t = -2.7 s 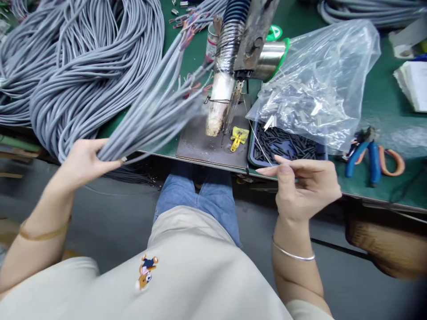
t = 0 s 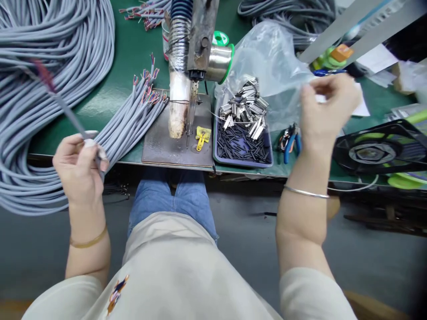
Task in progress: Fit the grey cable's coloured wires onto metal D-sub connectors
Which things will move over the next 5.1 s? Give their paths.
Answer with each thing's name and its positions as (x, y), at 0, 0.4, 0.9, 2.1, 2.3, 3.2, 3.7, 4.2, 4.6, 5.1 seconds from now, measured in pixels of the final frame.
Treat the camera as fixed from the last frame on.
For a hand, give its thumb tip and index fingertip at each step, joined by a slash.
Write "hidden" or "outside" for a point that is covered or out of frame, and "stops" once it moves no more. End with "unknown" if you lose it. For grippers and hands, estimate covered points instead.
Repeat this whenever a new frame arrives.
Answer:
grey cable with coloured wires: (81, 132) (177, 188) (174, 191) (165, 179) (166, 179) (167, 179) (167, 179) (181, 202) (163, 186) (163, 181)
clear plastic bag of connectors: (262, 76) (257, 94) stops
thin solder wire strand: (220, 118) (240, 156) (211, 148) (204, 139) (204, 139) (205, 140) (206, 142) (217, 149) (208, 147) (204, 147)
left hand: (104, 147)/(91, 140) (202, 185)/(205, 182) (190, 175)/(188, 164) (188, 166)/(182, 168) (190, 168)/(184, 168) (189, 168)/(184, 170) (192, 170)/(185, 170) (204, 195)/(206, 199) (171, 173)/(173, 183) (179, 170)/(181, 171)
right hand: (301, 87)/(302, 91) (296, 169)/(284, 163) (191, 177)/(191, 178) (191, 162)/(190, 163) (190, 163)/(193, 166) (195, 163)/(194, 163) (193, 164)/(195, 167) (260, 166)/(248, 167) (212, 171)/(205, 168) (187, 177)/(188, 184)

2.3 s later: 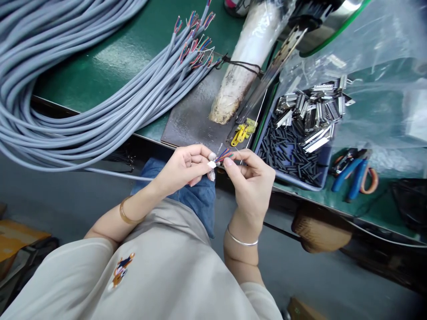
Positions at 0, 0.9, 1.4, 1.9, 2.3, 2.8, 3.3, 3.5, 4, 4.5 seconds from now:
grey cable with coloured wires: (187, 171) (188, 171) (189, 171) (202, 207) (181, 178) (183, 172) (188, 172) (189, 172) (187, 172) (191, 173)
thin solder wire strand: (256, 132) (256, 134) (255, 136) (275, 152) (265, 147) (251, 144) (251, 138) stops
left hand: (225, 167)/(212, 163) (223, 166)/(213, 165) (226, 170)/(214, 165) (239, 211)/(236, 215) (197, 166)/(192, 177) (210, 166)/(206, 165) (223, 177)/(210, 171) (220, 176)/(211, 172) (222, 164)/(209, 168) (227, 174)/(214, 171)
right hand: (223, 159)/(224, 163) (228, 160)/(227, 160) (226, 161)/(226, 164) (356, 203)/(325, 194) (257, 181)/(248, 175) (214, 175)/(211, 183) (217, 168)/(216, 173) (218, 169)/(218, 174) (216, 163)/(217, 167) (216, 167)/(220, 172)

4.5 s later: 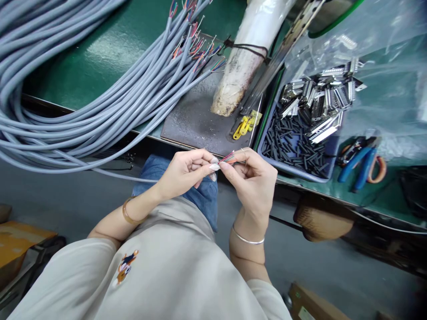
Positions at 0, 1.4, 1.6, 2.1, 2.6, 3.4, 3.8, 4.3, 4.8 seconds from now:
grey cable with coloured wires: (193, 170) (195, 171) (195, 170) (200, 174) (204, 174) (187, 167) (186, 166) (186, 165) (227, 239)
thin solder wire strand: (254, 129) (251, 130) (247, 137) (251, 133) (250, 134) (255, 135) (257, 134) (257, 142) (277, 107)
left hand: (231, 169)/(217, 167) (221, 173)/(220, 172) (221, 171)/(221, 169) (224, 176)/(221, 176) (229, 179)/(226, 172) (217, 164)/(204, 163) (219, 165)/(204, 165) (216, 163)/(207, 166) (252, 252)/(246, 255)
right hand: (219, 162)/(223, 167) (226, 164)/(224, 168) (226, 164)/(226, 165) (226, 167)/(228, 172) (225, 165)/(227, 169) (269, 165)/(255, 162) (243, 167)/(234, 158) (233, 176)/(226, 166) (330, 157)/(337, 165)

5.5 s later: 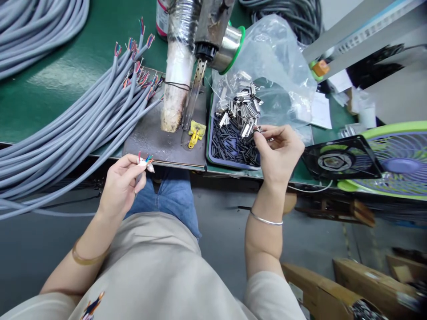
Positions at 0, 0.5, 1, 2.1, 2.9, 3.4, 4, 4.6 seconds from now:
grey cable with coloured wires: (129, 176) (140, 178) (140, 178) (157, 168) (158, 159) stops
metal D-sub connector: (257, 131) (247, 132) (229, 138) (194, 159) (186, 149) (187, 147) (186, 150) (185, 145)
thin solder wire strand: (213, 90) (210, 94) (207, 99) (202, 135) (197, 136) (197, 134) (198, 136) (194, 132)
left hand: (148, 166)/(142, 168) (163, 169)/(157, 171) (164, 169)/(158, 171) (181, 163)/(174, 170) (180, 156)/(173, 163) (179, 153)/(170, 160) (181, 156)/(174, 162) (179, 152)/(173, 160)
right hand: (256, 134)/(261, 139) (245, 139)/(251, 143) (231, 143)/(234, 146) (204, 161)/(203, 165) (193, 159)/(195, 165) (192, 157)/(194, 160) (191, 159)/(194, 164) (188, 156)/(191, 159)

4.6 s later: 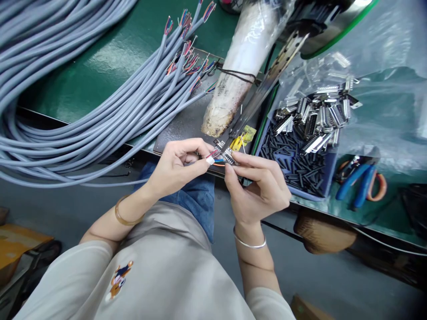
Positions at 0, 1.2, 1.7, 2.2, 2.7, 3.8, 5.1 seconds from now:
metal D-sub connector: (224, 151) (224, 152) (223, 158) (220, 159) (219, 154) (221, 156) (221, 152)
thin solder wire strand: (242, 138) (240, 135) (257, 154) (247, 144) (244, 139) stops
right hand: (226, 165)/(229, 172) (222, 163)/(227, 171) (279, 192)/(303, 186) (227, 174)/(230, 178) (226, 170)/(228, 173) (226, 170)/(231, 175) (223, 165)/(228, 169)

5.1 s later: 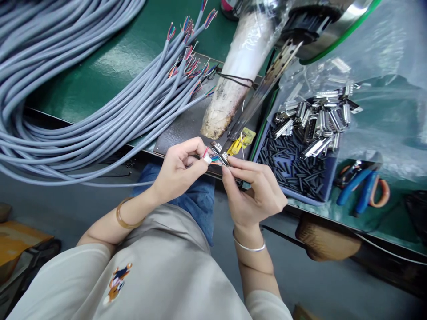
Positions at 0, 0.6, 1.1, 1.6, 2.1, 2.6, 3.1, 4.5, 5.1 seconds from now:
grey cable with coloured wires: (189, 161) (190, 163) (190, 164) (190, 171) (188, 168) (189, 160) (189, 160) (191, 158) (191, 168)
metal D-sub connector: (220, 154) (220, 156) (220, 157) (223, 167) (218, 161) (218, 153) (220, 152) (219, 151) (221, 159)
thin solder wire strand: (242, 142) (242, 145) (242, 147) (257, 150) (251, 143) (250, 138) (251, 136) (249, 137) (245, 144)
left hand: (217, 160)/(201, 165) (217, 159)/(204, 165) (215, 160)/(203, 167) (219, 174)/(204, 175) (218, 169)/(201, 170) (217, 163)/(202, 162) (219, 162)/(202, 162) (225, 158)/(201, 159) (219, 171)/(207, 166)
right hand: (222, 167)/(226, 171) (222, 169)/(224, 178) (220, 170)/(224, 177) (249, 188)/(252, 186) (222, 176)/(225, 182) (224, 168)/(226, 173) (224, 166)/(226, 171) (221, 164)/(223, 167) (227, 172)/(229, 175)

